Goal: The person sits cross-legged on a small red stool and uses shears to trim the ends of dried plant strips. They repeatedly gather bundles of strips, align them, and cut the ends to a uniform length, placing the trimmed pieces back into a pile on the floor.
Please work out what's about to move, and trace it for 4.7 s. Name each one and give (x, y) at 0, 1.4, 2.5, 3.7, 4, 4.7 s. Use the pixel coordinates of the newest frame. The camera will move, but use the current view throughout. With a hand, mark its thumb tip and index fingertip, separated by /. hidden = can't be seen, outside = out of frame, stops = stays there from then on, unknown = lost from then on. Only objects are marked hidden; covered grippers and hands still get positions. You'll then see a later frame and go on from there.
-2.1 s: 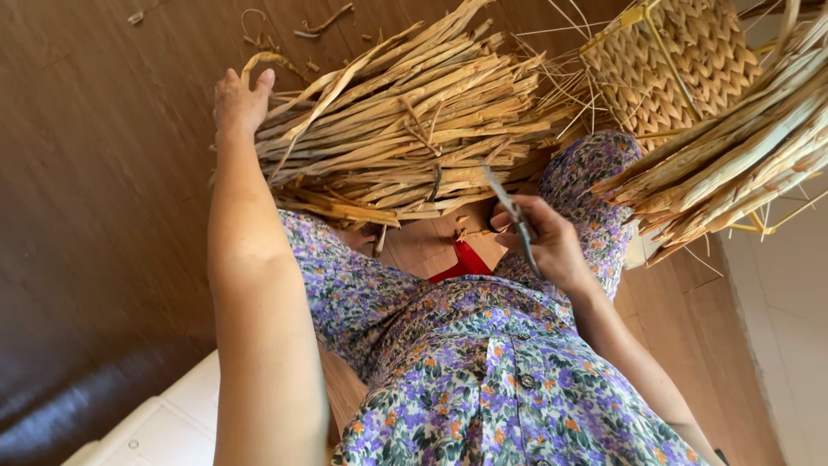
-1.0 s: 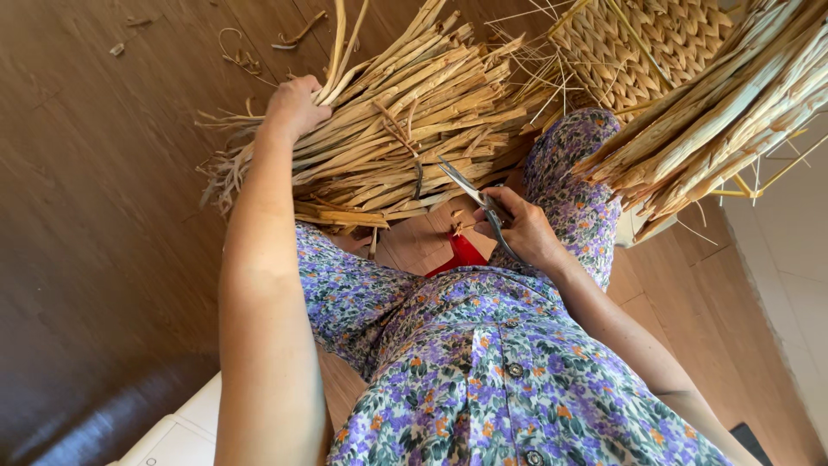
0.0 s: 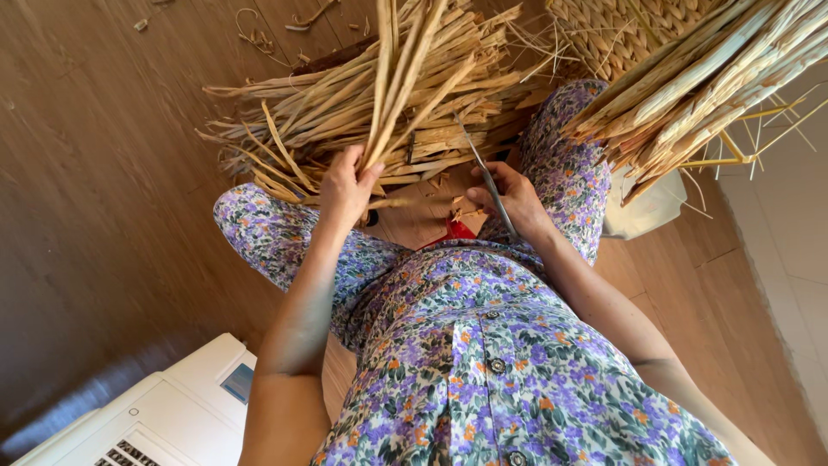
metal shears with dark handles: (488, 179) (501, 162) (493, 157) (498, 156) (511, 141) (505, 109)
small bunch of dried plant strips: (386, 123) (393, 122) (462, 160) (398, 57) (415, 95) (440, 171)
left hand: (382, 167)/(365, 151) (431, 141)/(443, 138) (460, 148)/(462, 148) (416, 73)/(400, 66) (434, 100)/(428, 101) (440, 143)/(440, 127)
right hand: (469, 193)/(474, 176) (481, 200)/(496, 146) (463, 197)/(500, 136) (475, 178)/(492, 146) (485, 166)/(499, 128) (465, 158)/(482, 117)

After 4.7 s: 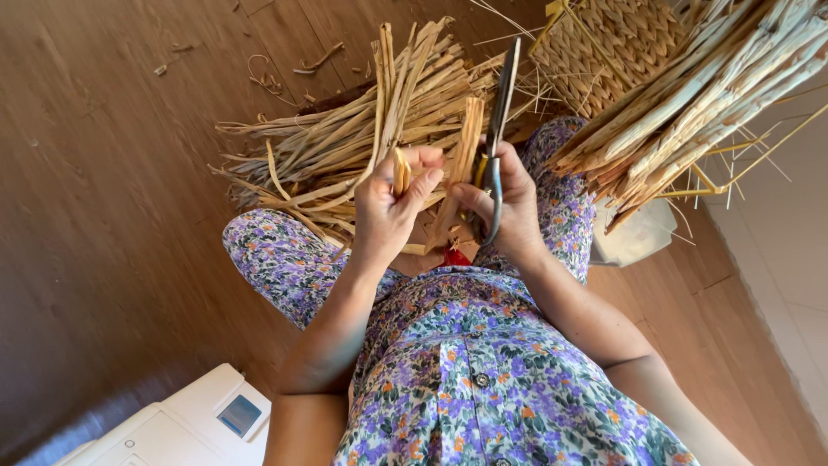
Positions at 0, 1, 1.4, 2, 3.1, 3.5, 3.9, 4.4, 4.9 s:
metal shears with dark handles: (493, 145) (499, 163) (479, 184) (466, 180) (484, 178) (487, 179) (497, 173) (486, 177) (477, 165)
small bunch of dried plant strips: (433, 201) (427, 194) (420, 202) (424, 183) (435, 184) (436, 184) (390, 150) (389, 171) (382, 173)
left hand: (434, 176)/(434, 161) (439, 183)/(443, 179) (412, 174)/(426, 168) (432, 167)/(425, 162) (468, 170)/(457, 162) (468, 174)/(461, 166) (375, 103)/(380, 103) (398, 119)/(379, 116) (400, 133)/(398, 135)
right hand: (457, 188)/(472, 152) (464, 199)/(482, 150) (450, 217)/(473, 163) (432, 216)/(471, 156) (454, 206)/(482, 163) (456, 213)/(487, 165) (472, 195)/(482, 174) (465, 197)/(471, 181) (453, 189)/(469, 160)

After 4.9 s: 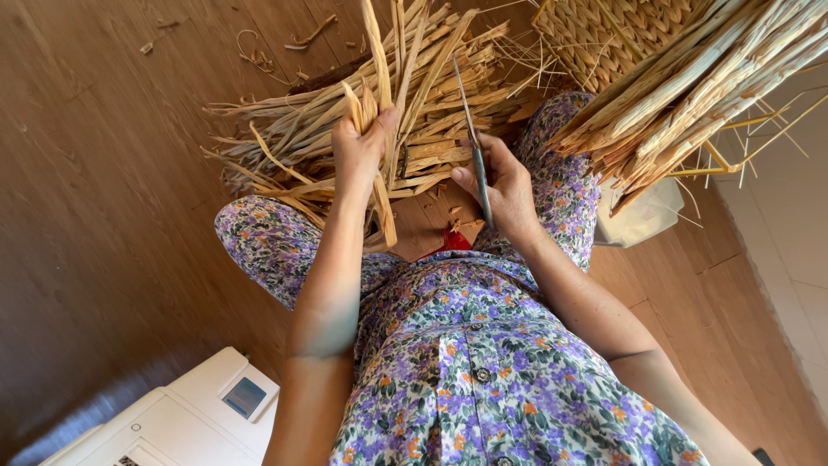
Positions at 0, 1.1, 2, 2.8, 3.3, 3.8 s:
metal shears with dark handles: (475, 146) (452, 154) (451, 154) (508, 137) (491, 139) (527, 74)
small bunch of dried plant strips: (376, 155) (388, 172) (401, 167) (380, 120) (386, 133) (381, 177)
left hand: (395, 113)/(392, 115) (399, 141)/(410, 131) (420, 146)/(423, 140) (382, 50)/(383, 58) (398, 81)/(388, 74) (414, 166)/(414, 160)
right hand: (450, 173)/(467, 141) (419, 201)/(453, 128) (416, 200)/(456, 128) (478, 162)/(489, 136) (467, 165)/(478, 134) (470, 112)/(492, 60)

